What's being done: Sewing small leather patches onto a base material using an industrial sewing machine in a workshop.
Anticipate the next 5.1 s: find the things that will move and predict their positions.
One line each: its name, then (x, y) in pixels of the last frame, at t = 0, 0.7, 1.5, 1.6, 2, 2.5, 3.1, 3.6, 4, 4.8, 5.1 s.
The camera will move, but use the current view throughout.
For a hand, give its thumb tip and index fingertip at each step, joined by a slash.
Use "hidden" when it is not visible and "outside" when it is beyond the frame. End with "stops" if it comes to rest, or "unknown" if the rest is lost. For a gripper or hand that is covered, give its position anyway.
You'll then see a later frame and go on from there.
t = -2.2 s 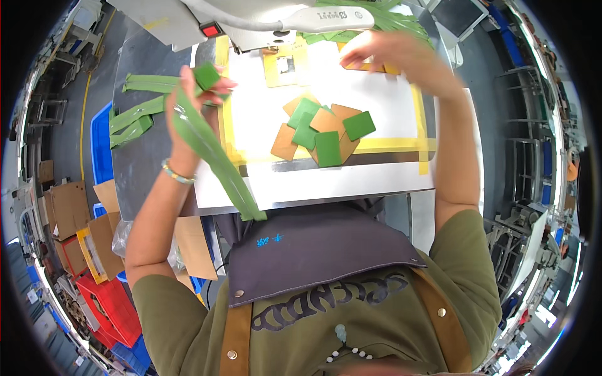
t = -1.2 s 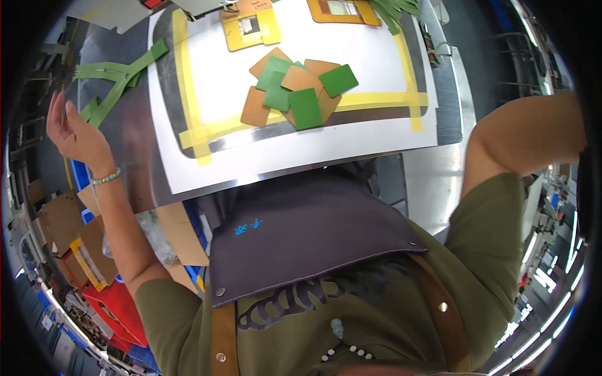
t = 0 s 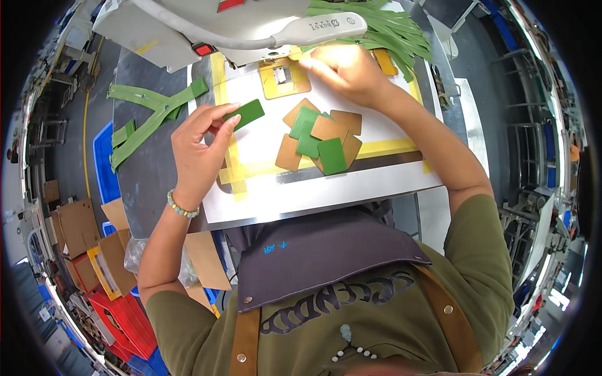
green leather patch with tan back: (245, 114) (271, 79) (267, 78) (269, 78) (270, 78) (260, 79) (267, 78) (265, 80) (270, 75) (273, 75) (275, 72)
left hand: (235, 121)/(237, 108) (259, 100)/(271, 86) (261, 93)/(271, 81) (263, 93)/(273, 83) (263, 98)/(269, 90) (251, 99)/(261, 85) (260, 97)/(272, 83) (254, 92)/(261, 82) (252, 89)/(257, 79) (262, 95)/(265, 86) (279, 102)/(281, 84)
right hand: (307, 76)/(317, 76) (307, 87)/(297, 78) (298, 98)/(292, 87) (295, 97)/(291, 87) (293, 95)/(289, 85) (291, 102)/(280, 86) (283, 105)/(281, 88) (331, 23)/(331, 19) (336, 25)/(338, 22) (332, 67)/(324, 63) (324, 70)/(316, 67)

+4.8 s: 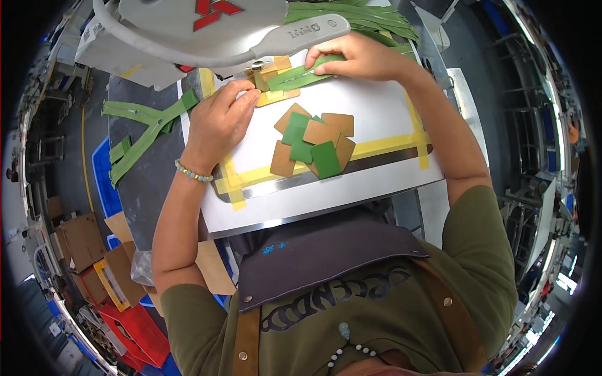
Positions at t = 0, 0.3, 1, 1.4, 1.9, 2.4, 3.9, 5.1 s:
green zipper: (329, 66) (331, 64) (330, 68) (331, 68) (333, 68) (332, 66) (351, 63) (350, 64)
green leather patch with tan back: (263, 81) (264, 77) (261, 78) (262, 78) (266, 78) (266, 77) (271, 77) (276, 83)
left hand: (253, 103)/(255, 94) (270, 109)/(271, 90) (271, 105)/(270, 88) (271, 107)/(270, 88) (271, 107)/(273, 86) (272, 105)/(273, 86) (265, 118)/(269, 90) (266, 112)/(268, 91)
right hand: (321, 69)/(313, 66) (313, 72)/(306, 70) (351, 51)/(343, 45) (313, 31)/(297, 18) (321, 74)/(315, 71) (307, 81)/(291, 69) (298, 94)/(286, 82) (291, 107)/(285, 93)

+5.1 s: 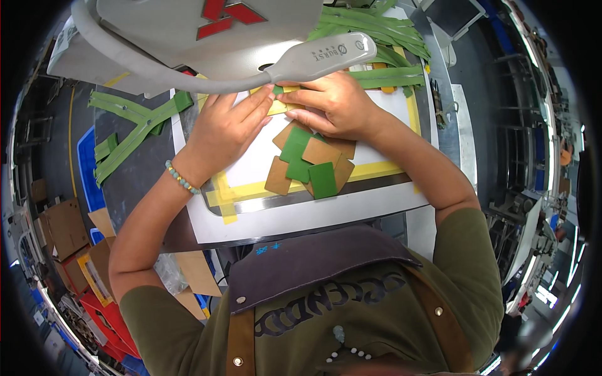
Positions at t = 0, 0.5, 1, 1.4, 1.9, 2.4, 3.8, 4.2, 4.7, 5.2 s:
green zipper: (359, 79) (358, 78) (373, 73) (375, 75) (378, 74) (380, 66) (275, 129) (219, 202) (235, 181) (138, 107)
green leather patch with tan back: (277, 90) (273, 88) (275, 86) (275, 87) (273, 84) (276, 79) (266, 99) (231, 124) (260, 101) (186, 76)
left hand: (264, 120)/(268, 97) (253, 121)/(271, 101) (248, 113)/(274, 97) (248, 116)/(269, 102) (247, 113)/(269, 100) (247, 106)/(267, 90) (264, 140)/(268, 105) (215, 134)/(241, 112) (251, 135)/(263, 111) (89, 134)/(90, 130)
right hand: (291, 117)/(287, 102) (291, 116)/(288, 100) (307, 109)/(302, 95) (312, 112)/(304, 97) (312, 113)/(302, 99) (309, 103)/(300, 88) (292, 188)/(299, 175) (298, 147)/(289, 126) (284, 86)/(286, 77) (351, 103)/(354, 96)

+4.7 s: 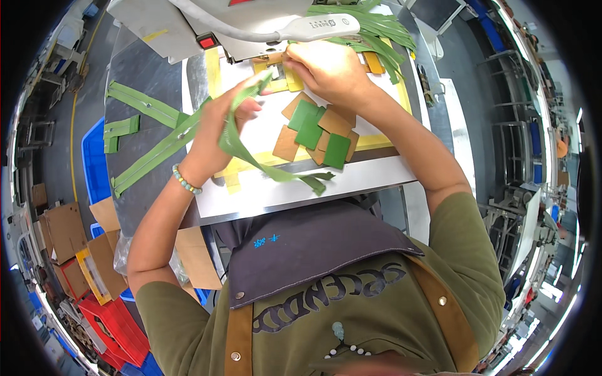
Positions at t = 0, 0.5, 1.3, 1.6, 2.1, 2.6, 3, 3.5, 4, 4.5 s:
green zipper: (241, 152) (146, 101) (153, 107) stops
green leather patch with tan back: (266, 77) (192, 74) (199, 75) stops
green leather patch with tan back: (337, 151) (337, 151) (309, 136) (305, 147) (305, 151) (278, 116) (260, 93) (273, 69) (277, 71) (277, 72)
pile of green and tan leather patches: (317, 129) (317, 129) (300, 127) (301, 127) (295, 132) (301, 127) stops
left hand: (260, 98)/(269, 85) (98, 121)/(98, 118) (292, 158)/(296, 101) (293, 162)/(299, 112) (282, 130)/(275, 110) (276, 118)/(272, 117) (245, 107)/(251, 92) (256, 89)/(267, 79) stops
right hand: (286, 67)/(288, 60) (345, 80)/(347, 75) (329, 138)/(316, 117) (322, 141)/(317, 125) (311, 149)/(308, 129) (300, 98)/(305, 93) (306, 63)/(302, 61) (306, 73)/(296, 70) (303, 82)/(284, 74) (298, 85)/(283, 76)

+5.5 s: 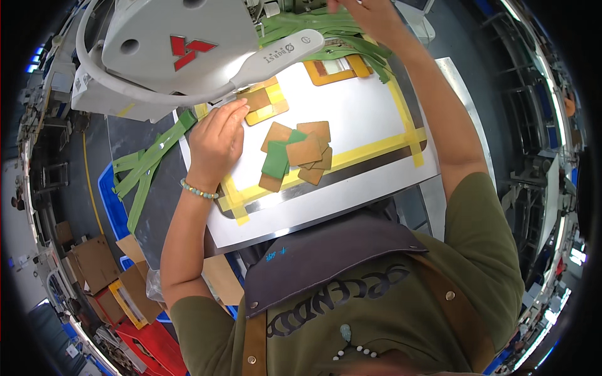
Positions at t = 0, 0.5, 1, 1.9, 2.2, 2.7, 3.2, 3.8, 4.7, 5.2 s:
green zipper: hidden (311, 30) (319, 70) (330, 76) (323, 80) (322, 80) (328, 81) (326, 78) (336, 75) (346, 73)
left hand: (232, 122)/(244, 107) (237, 124)/(243, 112) (234, 124)/(244, 116) (262, 122)/(259, 106) stops
right hand: (327, 3)/(325, 4) (297, 36)/(287, 33) (298, 71)/(300, 70) (330, 39)/(328, 30) (273, 51)/(265, 30) (336, 85)/(332, 68) (375, 44)/(362, 35) (355, 69)/(346, 61) (286, 110)/(272, 101) (300, 96)/(297, 88)

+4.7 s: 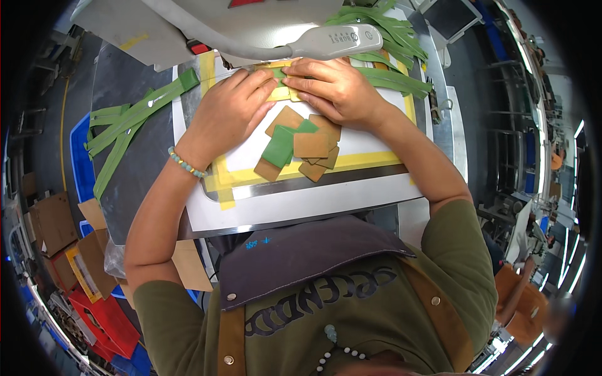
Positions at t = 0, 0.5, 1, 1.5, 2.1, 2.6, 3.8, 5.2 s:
left hand: (269, 103)/(274, 82) (266, 105)/(273, 84) (260, 106)/(266, 82) (259, 115)/(268, 83) (261, 106)/(277, 84) (257, 108)/(269, 85) (265, 108)/(275, 84) (267, 109)/(274, 84)
right hand: (299, 96)/(288, 83) (316, 85)/(316, 77) (299, 107)/(278, 84) (295, 110)/(281, 88) (307, 88)/(297, 79) (306, 89)/(296, 82) (313, 85)/(304, 78) (307, 91)/(296, 79)

